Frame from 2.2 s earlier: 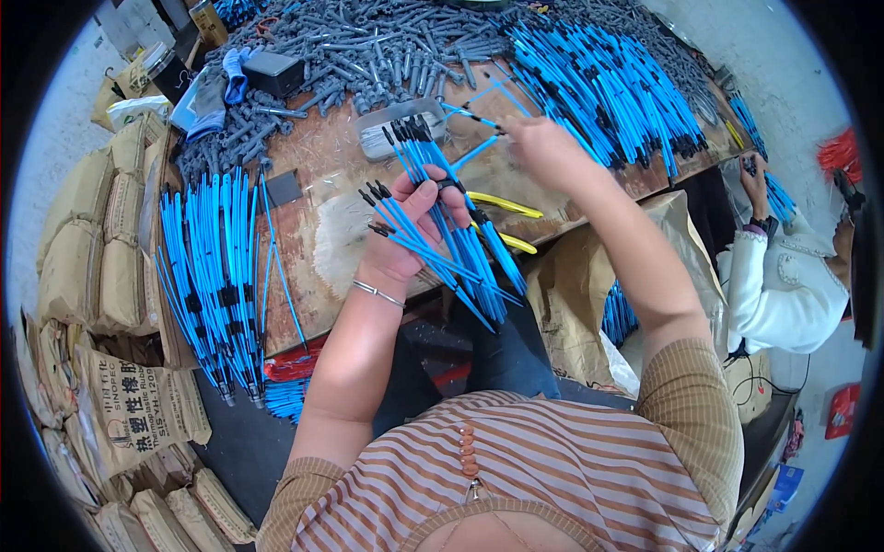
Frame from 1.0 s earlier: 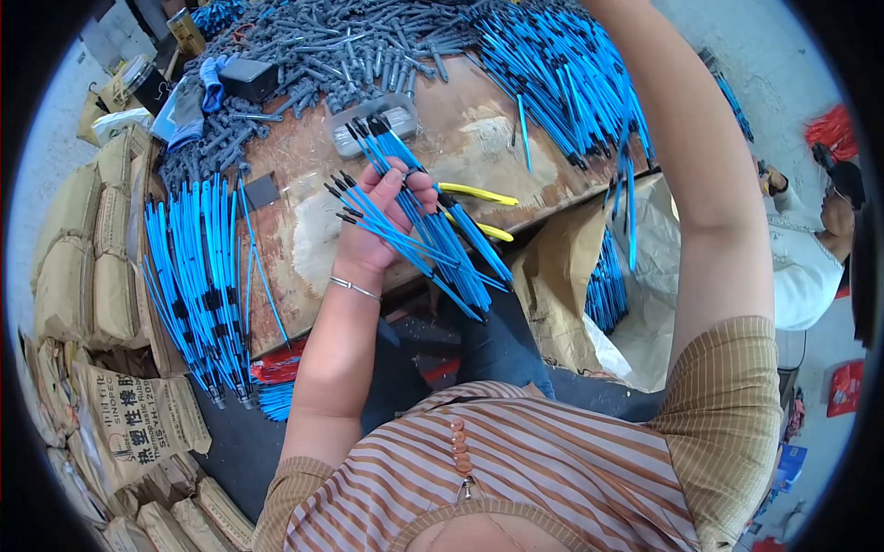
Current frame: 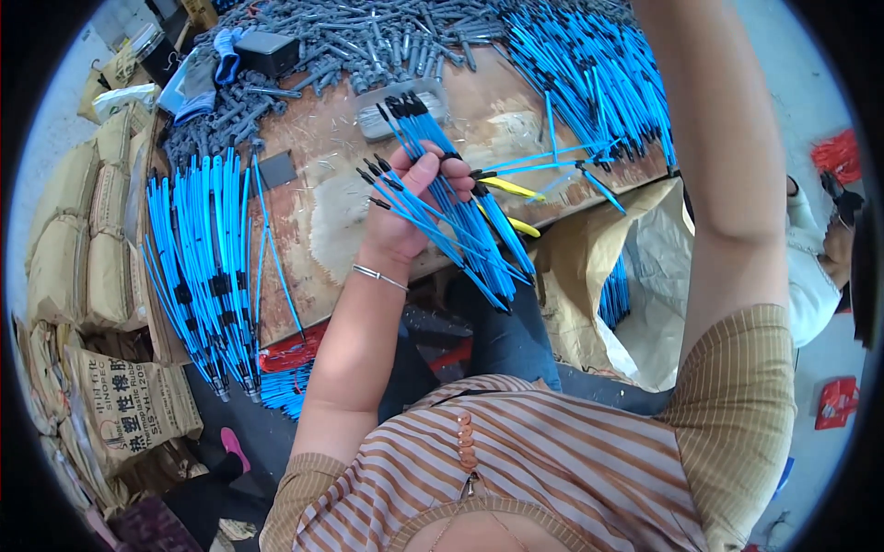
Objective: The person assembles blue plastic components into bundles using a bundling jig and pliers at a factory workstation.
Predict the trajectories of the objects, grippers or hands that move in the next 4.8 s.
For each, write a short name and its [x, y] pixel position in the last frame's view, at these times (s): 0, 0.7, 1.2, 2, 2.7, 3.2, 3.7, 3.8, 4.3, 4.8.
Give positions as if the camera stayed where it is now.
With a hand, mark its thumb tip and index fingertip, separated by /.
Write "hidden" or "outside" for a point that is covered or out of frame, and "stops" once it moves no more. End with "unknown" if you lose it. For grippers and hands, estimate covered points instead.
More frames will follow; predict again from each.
bundle of blue plastic ribs with black tips: [445, 197] [445, 203] [441, 197] [450, 219] [407, 238] [402, 254] [391, 290] [378, 291] [411, 320] [413, 286]
blue hinged plastic rib: hidden [593, 142] [486, 54] [543, 167] hidden hidden hidden hidden hidden hidden
blue hinged plastic rib: [552, 164] [552, 164] [552, 164] [552, 164] [479, 119] [463, 83] [561, 48] [600, 124] [419, 262] hidden
left hand: [426, 158]/[434, 150] [411, 160]/[421, 148] [419, 164]/[428, 150] [436, 201]/[434, 178] [413, 226]/[415, 204] [422, 257]/[426, 238] [394, 280]/[394, 260] [374, 273]/[375, 253] [401, 308]/[409, 280] [432, 286]/[432, 256]

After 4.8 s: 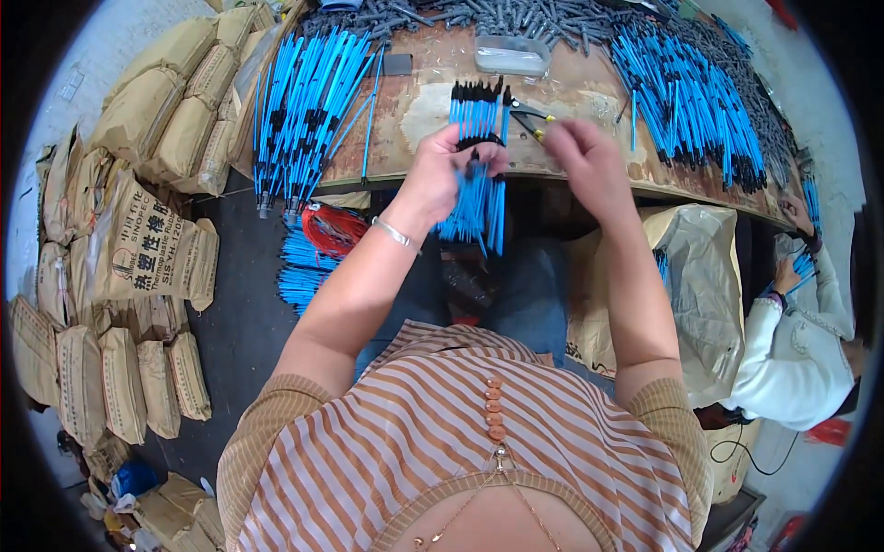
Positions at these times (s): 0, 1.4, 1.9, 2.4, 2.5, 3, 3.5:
thin metal wire: hidden hidden [519, 47] [498, 116] [496, 115] stops
left hand: [492, 164]/[501, 143] [476, 163]/[480, 154] stops
right hand: [544, 145]/[540, 140] [516, 51]/[514, 49] [518, 42]/[520, 42] [528, 135]/[508, 114] [528, 135]/[506, 113] [524, 135]/[499, 111] [517, 128]/[498, 110]

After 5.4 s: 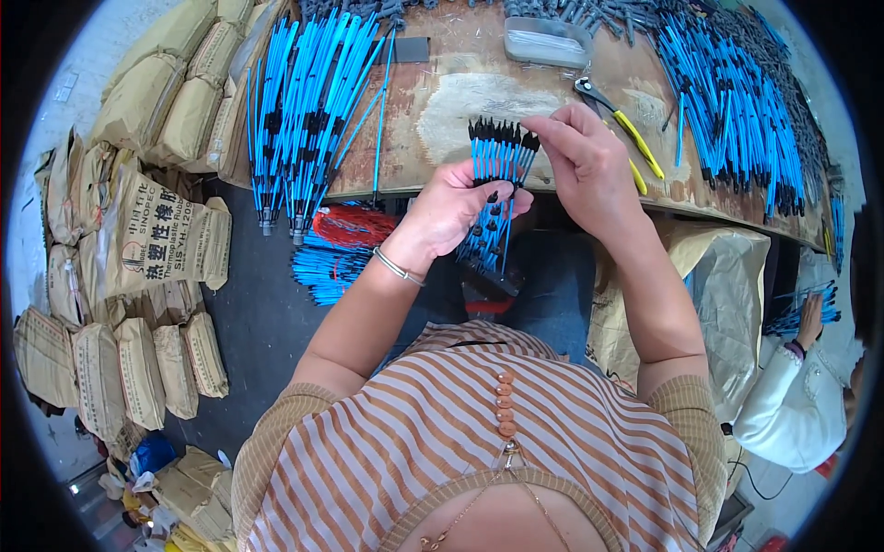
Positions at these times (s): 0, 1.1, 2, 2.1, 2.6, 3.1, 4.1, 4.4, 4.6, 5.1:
bundle of blue plastic ribs with black tips: [495, 186] [494, 189] [497, 197] [497, 193] [499, 204] [503, 199] [500, 197] [502, 188] [516, 181] [543, 180]
thin metal wire: [514, 124] [500, 126] [505, 161] [506, 159] [500, 182] [506, 186] [503, 187] [508, 177] stops
thin metal wire: hidden hidden hidden hidden [552, 35] [572, 176] [556, 163] [544, 152] [545, 151] [549, 147]
left hand: [508, 186]/[518, 171] [507, 196]/[521, 178] [519, 207]/[525, 194] [521, 206]/[526, 197] [521, 216]/[529, 204] [520, 216]/[531, 203] [519, 215]/[529, 196] [524, 211]/[533, 194] [538, 202]/[541, 186] [553, 195]/[553, 183]
right hand: [549, 139]/[530, 121] [534, 136]/[519, 121] [572, 31]/[567, 17] [557, 25]/[553, 12] [558, 32]/[563, 28] [584, 177]/[582, 164] [594, 178]/[574, 161] [587, 167]/[565, 151] [593, 156]/[576, 139] [601, 144]/[585, 125]

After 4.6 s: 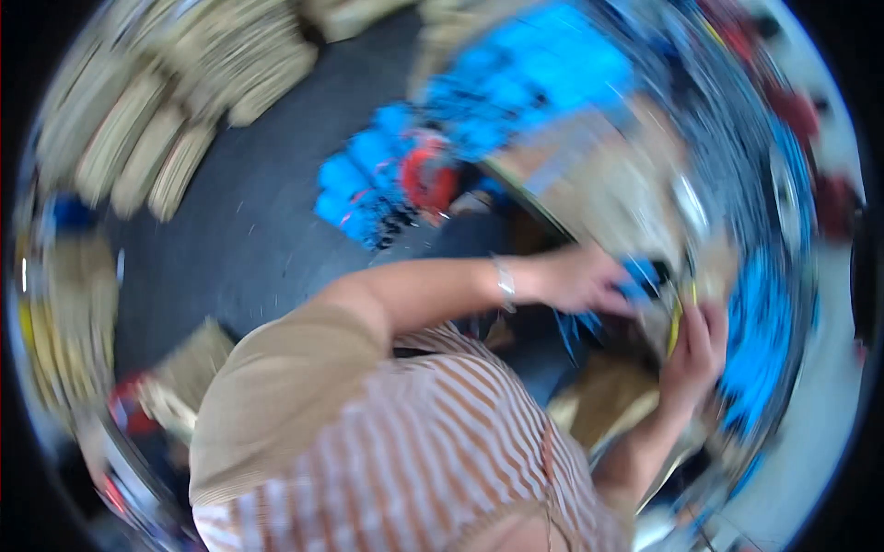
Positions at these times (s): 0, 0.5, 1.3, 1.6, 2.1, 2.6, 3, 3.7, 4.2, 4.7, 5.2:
bundle of blue plastic ribs with black tips: [624, 286] [642, 301] [624, 282] [625, 281] [619, 270] [617, 274] [616, 275] [612, 276] stops
thin metal wire: [626, 279] [627, 279] [629, 278] [629, 280] [624, 261] [622, 267] [622, 269] [617, 267] [615, 267] [609, 264] [609, 261]
thin metal wire: [671, 292] [675, 292] [680, 292] [680, 291] [675, 288] [674, 290] [669, 286] [666, 278] [670, 279] [656, 271] [652, 265]
left hand: [629, 313]/[635, 303] [642, 318]/[645, 309] [622, 311]/[631, 305] [621, 308]/[631, 304] [613, 299]/[625, 295] stops
right hand: [687, 318]/[690, 301] [698, 317]/[702, 299] [684, 312]/[691, 298] [686, 314]/[693, 297] [679, 318]/[683, 301] [677, 318]/[682, 301] [670, 312]/[679, 297] [669, 307]/[678, 287] [673, 307]/[682, 287] [656, 302]/[669, 279] [651, 297]/[668, 272]

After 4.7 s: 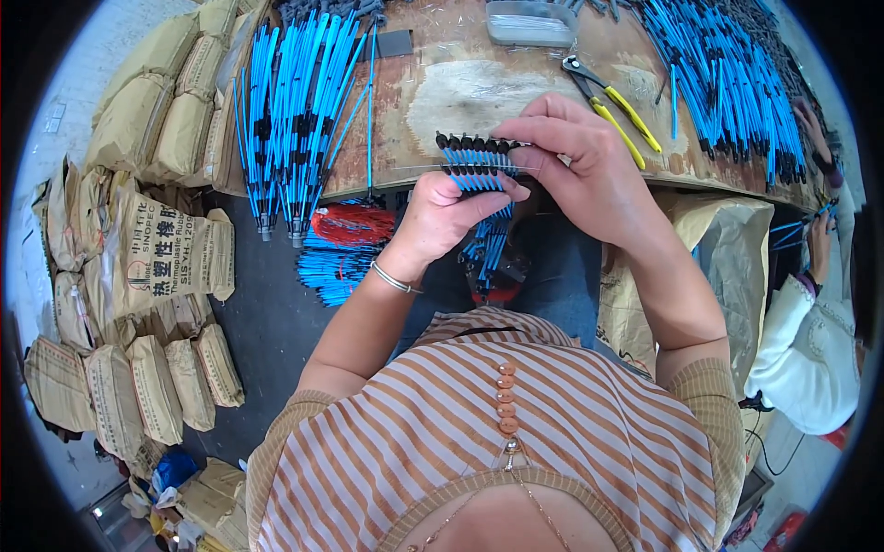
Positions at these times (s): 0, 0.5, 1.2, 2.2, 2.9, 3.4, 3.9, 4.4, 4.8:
bundle of blue plastic ribs with black tips: [479, 179] [475, 182] [471, 182] [476, 121] [486, 252] [490, 240] [498, 232] [492, 236] [486, 242]
thin metal wire: [467, 168] [460, 169] [458, 166] hidden [459, 339] [467, 328] [483, 302] [476, 313] [468, 314]
thin metal wire: [486, 138] [473, 139] [462, 142] hidden [495, 289] [498, 267] [510, 235] [503, 250] [492, 264]
left hand: [503, 197]/[516, 183] [502, 198]/[515, 182] [502, 198]/[508, 182] [490, 113]/[495, 100] [502, 283]/[517, 260] [494, 271]/[504, 251] [517, 264]/[533, 239] [501, 265]/[494, 257] [504, 267]/[511, 247]
right hand: [523, 160]/[504, 131] [513, 161]/[490, 127] [504, 160]/[486, 132] [623, 108]/[620, 90] [542, 14]/[537, 13] [544, 10]/[552, 11] [593, 161]/[582, 149] [598, 161]/[587, 150] [584, 150]/[573, 140]

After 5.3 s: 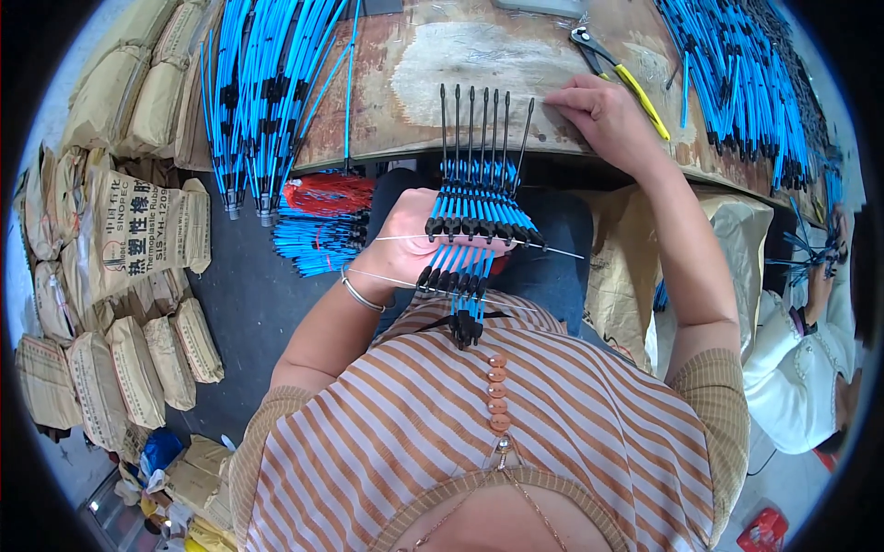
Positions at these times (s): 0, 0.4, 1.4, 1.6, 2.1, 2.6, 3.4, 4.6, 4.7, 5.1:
bundle of blue plastic ribs with black tips: [474, 218] [469, 213] [474, 197] [474, 197] [477, 198] [478, 196] [479, 192] [473, 182] stops
thin metal wire: [445, 291] [444, 282] [445, 260] [450, 259] [453, 256] [458, 250] [458, 247] [439, 226] stops
thin metal wire: [479, 239] [475, 232] [485, 205] [489, 202] [489, 203] [490, 200] [492, 193] [477, 176] stops
left hand: [480, 249]/[495, 231] [474, 233]/[493, 221] [487, 220]/[504, 211] [492, 222]/[508, 207] [493, 238]/[510, 218] [495, 245]/[513, 216] [495, 238]/[513, 211] [482, 223]/[501, 206] stops
right hand: [567, 110]/[552, 97] [554, 100]/[540, 88] [543, 86]/[523, 69] [534, 85]/[505, 64] [567, 98]/[543, 92] [579, 109]/[560, 102] [567, 98]/[546, 91] [552, 87]/[533, 83] [552, 87]/[532, 82] [547, 92]/[522, 81]

